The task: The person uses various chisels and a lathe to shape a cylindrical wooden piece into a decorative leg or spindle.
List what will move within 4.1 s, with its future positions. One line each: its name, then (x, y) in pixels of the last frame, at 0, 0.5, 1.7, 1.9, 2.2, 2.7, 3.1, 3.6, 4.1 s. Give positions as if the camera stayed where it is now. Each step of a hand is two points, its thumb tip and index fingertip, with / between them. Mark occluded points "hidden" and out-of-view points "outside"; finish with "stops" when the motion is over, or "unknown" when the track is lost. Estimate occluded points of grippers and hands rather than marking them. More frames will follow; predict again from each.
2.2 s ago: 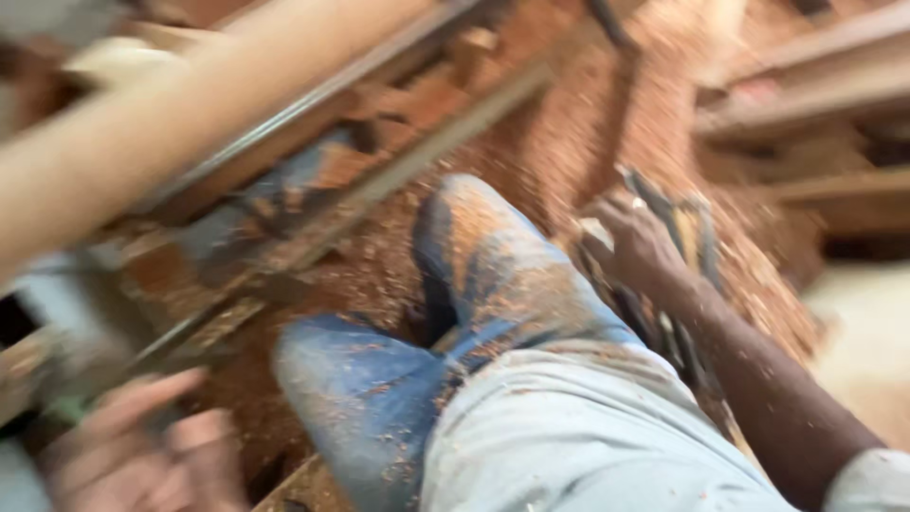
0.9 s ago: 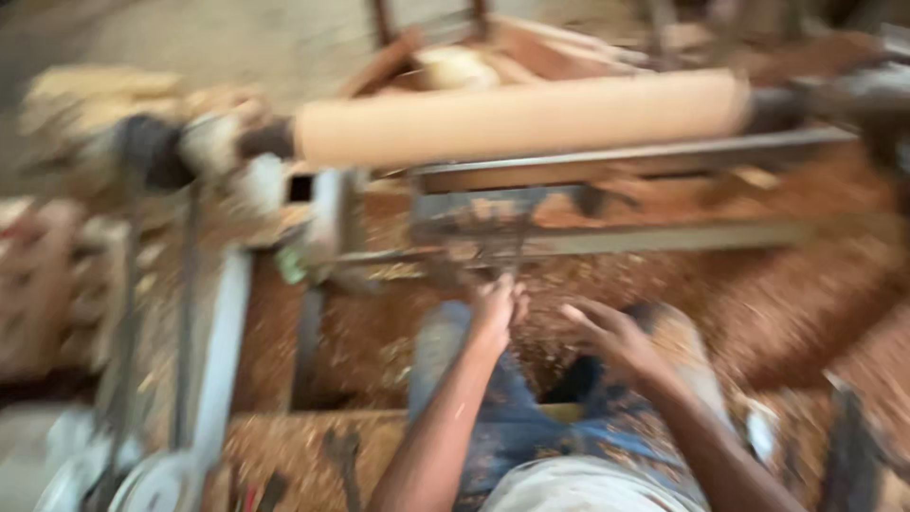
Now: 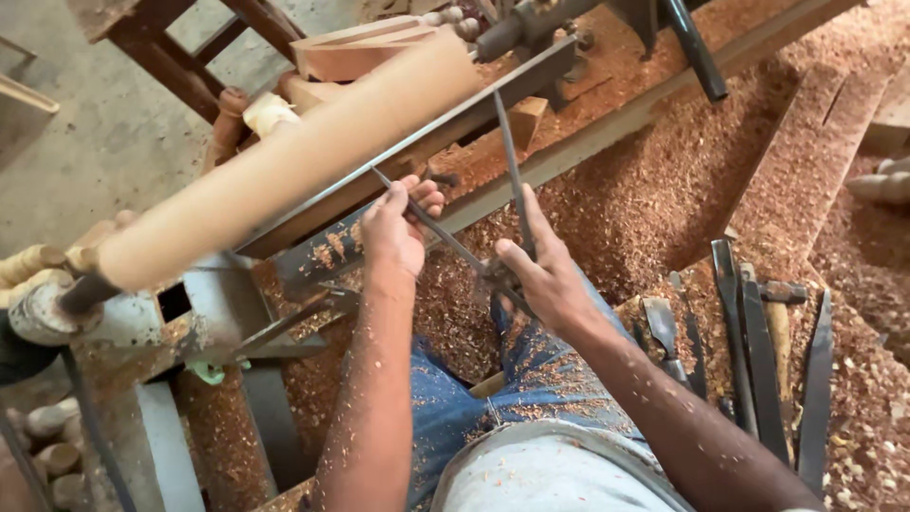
metal divider calipers: (493, 256) (486, 245) (434, 337) (359, 311) (364, 242) (380, 229) stops
long gouge with black handle: (688, 37) (688, 37) (688, 37) (688, 37) (688, 37) (688, 37) (745, 6) (889, 166) (524, 330)
left hand: (394, 179)/(415, 175) (388, 168)/(401, 163) (328, 299)/(347, 292) (293, 389)/(308, 374) (312, 455)/(330, 443) (381, 371)/(389, 357) (430, 327)/(431, 319) (536, 292)/(532, 277) (421, 192)/(465, 194)
right hand: (501, 249)/(532, 186) (503, 226)/(530, 169) (415, 343)/(428, 279) (347, 310)/(347, 261) (373, 278)/(377, 265) (730, 177)/(741, 169) (724, 60)/(736, 62) (860, 256)/(822, 247) (609, 415)/(604, 366)

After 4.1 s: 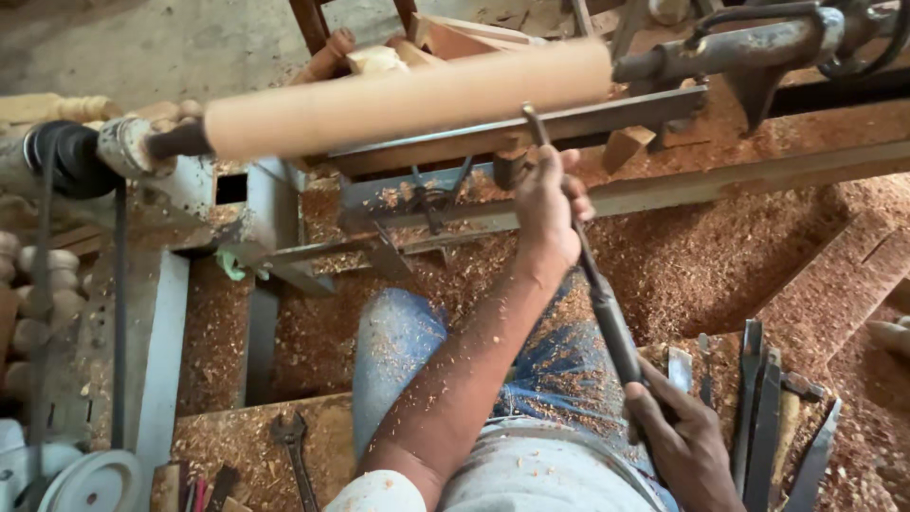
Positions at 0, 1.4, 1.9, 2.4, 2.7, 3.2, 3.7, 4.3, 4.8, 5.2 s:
long gouge with black handle: (597, 284) (546, 291) (547, 282) (542, 275) (551, 280) (558, 283) (551, 283) (550, 279) (560, 276) (706, 351)
left hand: (550, 150)/(582, 164) (514, 106)/(536, 132) (502, 102)/(529, 127) (506, 101)/(530, 127) (524, 100)/(543, 130) (515, 100)/(536, 129) (520, 100)/(534, 131) (513, 100)/(534, 130) (529, 96)/(534, 128) (609, 183)/(604, 192)
right hand: (633, 393)/(634, 359) (549, 333)/(551, 297) (560, 325)/(563, 294) (553, 313)/(554, 281) (558, 319)/(558, 287) (575, 323)/(573, 289) (556, 326)/(558, 291) (566, 314)/(561, 282) (568, 314)/(568, 282) (740, 432)/(740, 396)

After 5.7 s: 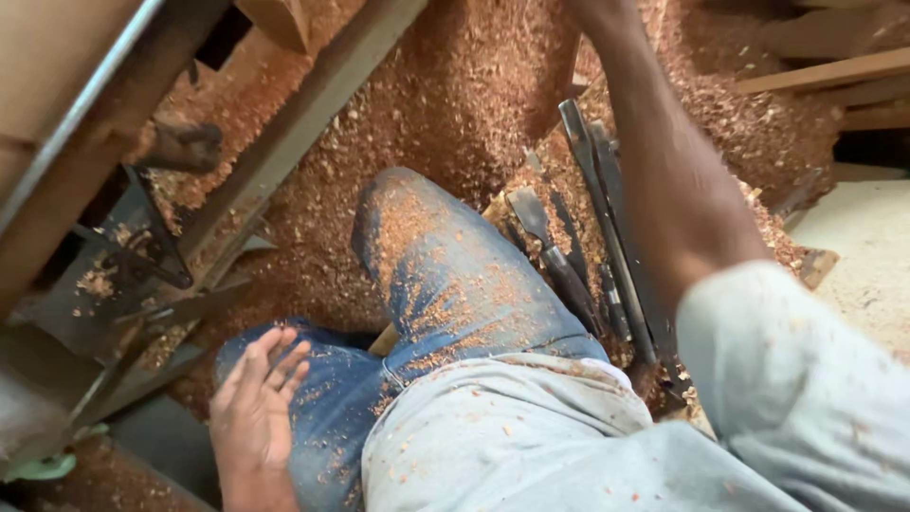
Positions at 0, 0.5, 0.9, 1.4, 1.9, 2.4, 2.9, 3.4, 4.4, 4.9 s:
flat pointed steel chisel: (652, 254) (652, 254) (652, 254) (658, 180) (601, 176) (38, 404) (46, 344) (40, 367) (91, 258) (85, 252)
left hand: (251, 349)/(275, 334) (249, 355)/(269, 342) (281, 333)/(296, 319) (240, 390)/(262, 369) (412, 242)/(419, 214) outside/(50, 174) outside/(52, 142) outside/(56, 147) (1, 162)/(82, 149) outside/(86, 139)

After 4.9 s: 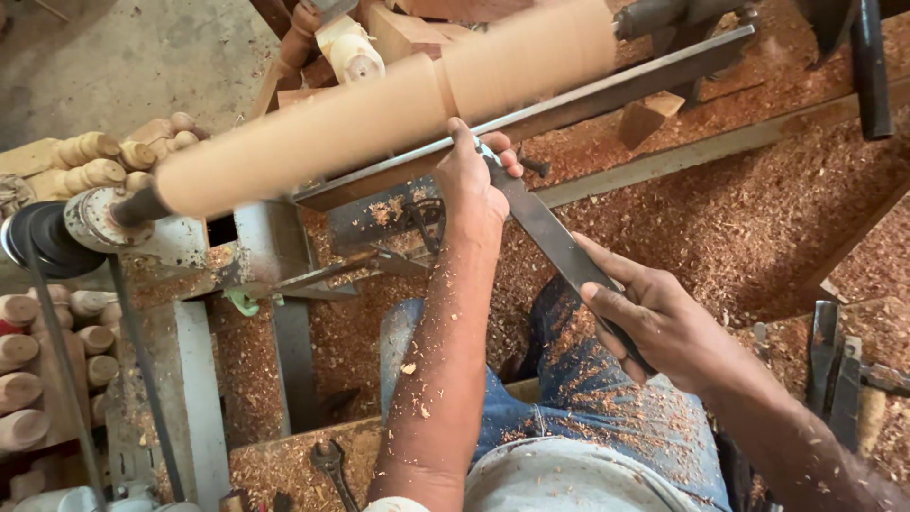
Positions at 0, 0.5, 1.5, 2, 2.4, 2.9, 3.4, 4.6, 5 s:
flat pointed steel chisel: (560, 249) (600, 225) (541, 254) (453, 298) (445, 306) (532, 289) (725, 313) outside outside
long all-steel roughing gouge: (820, 367) (820, 367) (820, 367) (820, 367) (820, 367) (820, 367) (820, 367) (820, 367) (798, 376)
left hand: (449, 117)/(494, 140) (450, 130)/(498, 137) (455, 115)/(498, 133) (466, 107)/(500, 139) (482, 105)/(506, 137) (469, 119)/(516, 142) (533, 277)/(538, 272) (461, 350)/(471, 348) (494, 361)/(503, 357)
right hand: (578, 288)/(570, 235) (641, 256)/(616, 215) (557, 305)/(555, 244) (443, 357)/(473, 287) (430, 358)/(464, 293) (556, 332)/(562, 272) (751, 374)/(726, 385) (809, 420)/(821, 426) (804, 358)/(823, 359)

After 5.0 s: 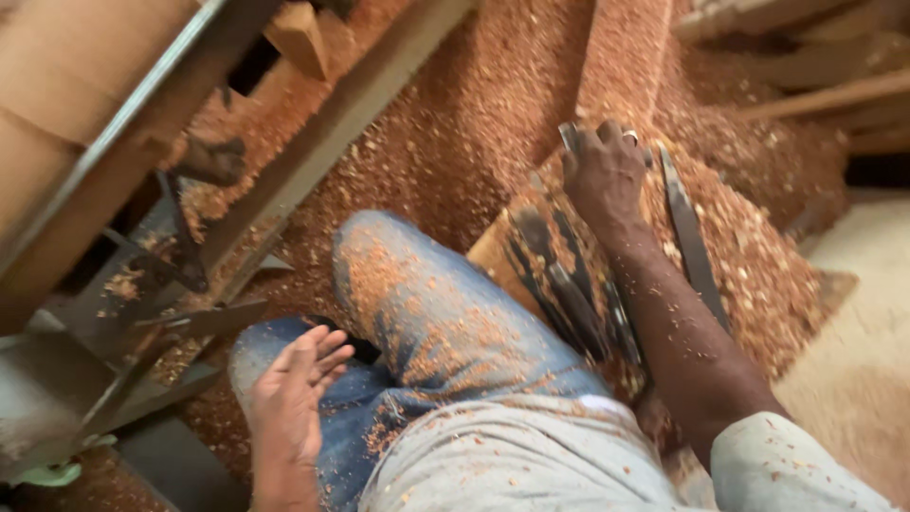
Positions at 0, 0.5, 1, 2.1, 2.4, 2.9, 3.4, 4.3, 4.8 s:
long all-steel roughing gouge: (580, 178) (568, 260) (424, 402) (283, 262) (334, 240) (343, 221) (309, 244) (312, 212) (311, 243)
left hand: (305, 343)/(323, 330) (410, 299)/(419, 285) (299, 241)/(359, 291) outside/(127, 101) (28, 60)/(168, 103) (17, 34)/(156, 88) outside/(118, 105) outside/(166, 31) (6, 42)/(144, 85)
right hand: (568, 161)/(581, 152) (533, 152)/(531, 159) (424, 332)/(388, 281) (383, 325)/(363, 275) (413, 274)/(405, 236) (428, 255)/(417, 213) (400, 284)/(392, 237) (398, 296)/(389, 240) (400, 296)/(383, 248)

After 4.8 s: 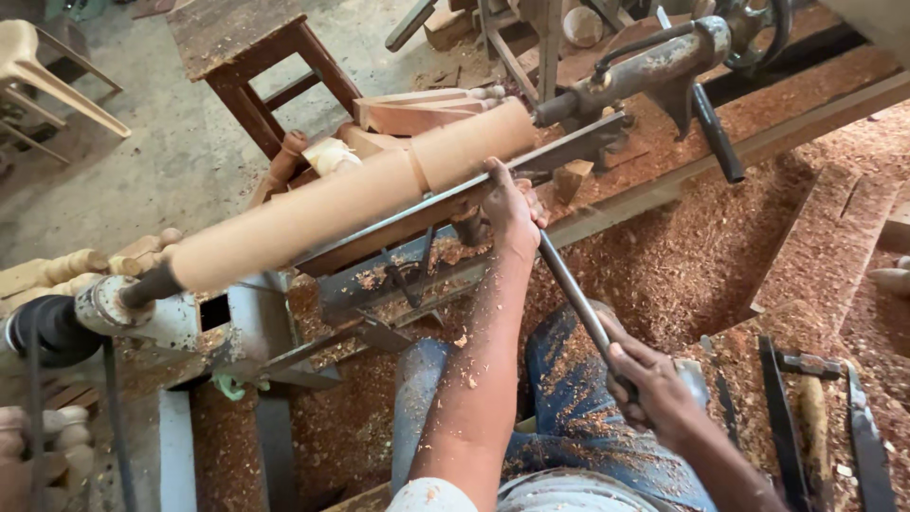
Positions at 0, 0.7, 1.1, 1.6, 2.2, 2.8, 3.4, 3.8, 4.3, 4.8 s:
long all-steel roughing gouge: (572, 292) (577, 288) (585, 276) (560, 288) (573, 285) (574, 286) (553, 291) (564, 281) (581, 274) (546, 294)
left hand: (489, 155)/(522, 189) (521, 142)/(551, 176) (509, 144)/(541, 173) (481, 151)/(514, 179) (518, 136)/(545, 170) (500, 145)/(534, 172) (485, 152)/(516, 178) (506, 143)/(536, 169) (510, 142)/(542, 166) (473, 161)/(507, 189)
right hand: (614, 347)/(602, 320) (602, 348)/(599, 320) (620, 342)/(614, 308) (592, 353)/(585, 322) (593, 348)/(590, 314) (605, 340)/(593, 307) (580, 348)/(573, 320) (592, 336)/(586, 309) (617, 331)/(603, 302) (580, 350)/(569, 328)

